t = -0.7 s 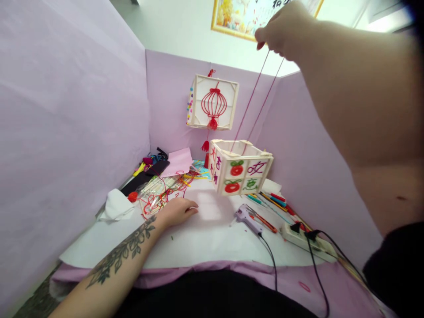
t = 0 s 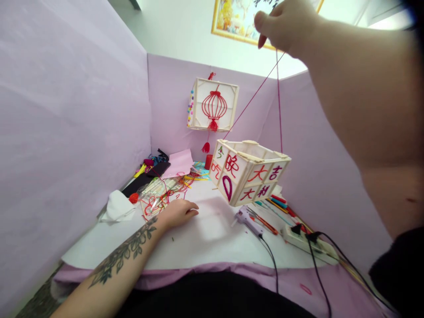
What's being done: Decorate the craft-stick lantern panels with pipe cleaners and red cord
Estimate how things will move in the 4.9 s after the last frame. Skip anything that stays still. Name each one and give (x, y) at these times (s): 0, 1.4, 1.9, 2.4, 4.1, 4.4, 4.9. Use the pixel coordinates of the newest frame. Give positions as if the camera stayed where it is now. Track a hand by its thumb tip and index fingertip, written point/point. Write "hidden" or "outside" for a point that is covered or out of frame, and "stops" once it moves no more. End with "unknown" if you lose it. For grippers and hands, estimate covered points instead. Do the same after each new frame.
hexagonal craft-stick lantern: (248, 172) hidden hidden (216, 182) (220, 186) stops
length of red cord: (171, 195) (163, 196) (162, 196) (161, 196) (161, 200) (159, 204) (164, 201)
left hand: (196, 212)/(198, 211) (190, 195)/(181, 174) (187, 190)/(177, 173) (185, 188)/(179, 176) (188, 191)/(190, 188) (160, 172)/(159, 171) (191, 202)/(191, 204)

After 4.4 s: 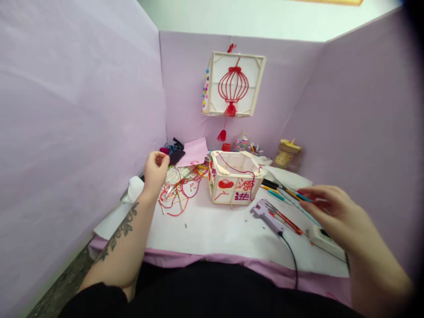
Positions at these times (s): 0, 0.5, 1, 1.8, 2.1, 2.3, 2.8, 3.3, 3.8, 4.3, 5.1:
length of red cord: (172, 191) (176, 189) (224, 213) (223, 184) (215, 180) (216, 179) (221, 186) (224, 190) (217, 180) (218, 179) (218, 176)
left hand: (172, 160)/(171, 159) (203, 191)/(203, 194) (216, 212)/(220, 211) (225, 189)/(227, 190) (216, 179)/(217, 179) (214, 176)/(215, 177) (218, 186)/(218, 189) (227, 194)/(229, 193) (216, 180)/(216, 181) (217, 178)/(217, 182) (218, 175)/(218, 177)
right hand: (298, 200)/(296, 194) (254, 222)/(249, 210) (246, 215)/(240, 216) (231, 188)/(227, 193) (229, 186)/(225, 186) (230, 188)/(227, 188) (233, 189)/(232, 194) (227, 189)/(229, 198) (235, 185)/(232, 195) (232, 189)/(230, 198) (230, 191)/(228, 201)

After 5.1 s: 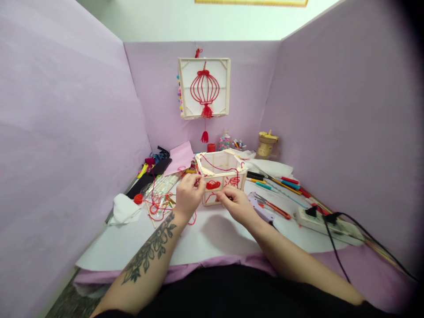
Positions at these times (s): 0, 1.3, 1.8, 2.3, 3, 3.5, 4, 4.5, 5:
length of red cord: (203, 180) (223, 196) (218, 196) (216, 191) (198, 183) (198, 183) (200, 182) stops
left hand: (202, 179)/(203, 180) (222, 200)/(224, 199) (220, 198)/(219, 202) (215, 195)/(216, 193) (198, 183)/(199, 183) (197, 183)/(198, 184) (200, 183)/(201, 184) (204, 179)/(205, 180) (203, 177)/(204, 178)
right hand: (217, 192)/(217, 202) (224, 193)/(227, 210) (223, 200)/(219, 196) (218, 187)/(224, 202) (212, 188)/(208, 180) (205, 191)/(204, 176) (210, 192)/(207, 179) (220, 202)/(217, 195) (219, 204)/(216, 199)

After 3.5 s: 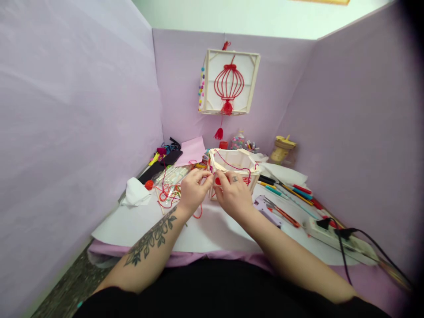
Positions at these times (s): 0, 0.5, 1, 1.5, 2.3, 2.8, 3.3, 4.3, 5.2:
left hand: (211, 176)/(212, 177) (214, 176)/(214, 177) (218, 173)/(218, 174) (217, 171)/(218, 172) (215, 168)/(215, 169) (219, 168)/(217, 168) (217, 171)/(218, 169) stops
right hand: (217, 185)/(217, 171) (222, 187)/(221, 173) (231, 198)/(228, 191) (230, 199)/(227, 194) (231, 164)/(224, 160) (221, 166)/(217, 160) unknown

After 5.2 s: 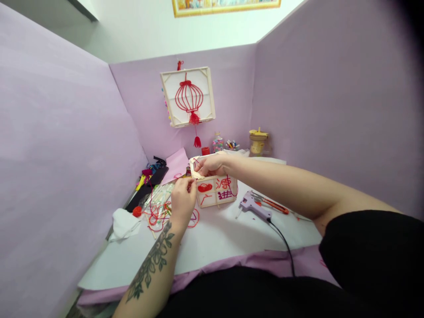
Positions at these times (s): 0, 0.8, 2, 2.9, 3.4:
left hand: (194, 182)/(195, 182) (194, 180)/(195, 182) (191, 178)/(187, 178) (190, 177)/(185, 177) (191, 175)/(189, 178)
right hand: (200, 179)/(194, 175) (204, 181)/(195, 173) (196, 182)/(194, 174) (198, 180)/(197, 169) (191, 180)/(191, 174)

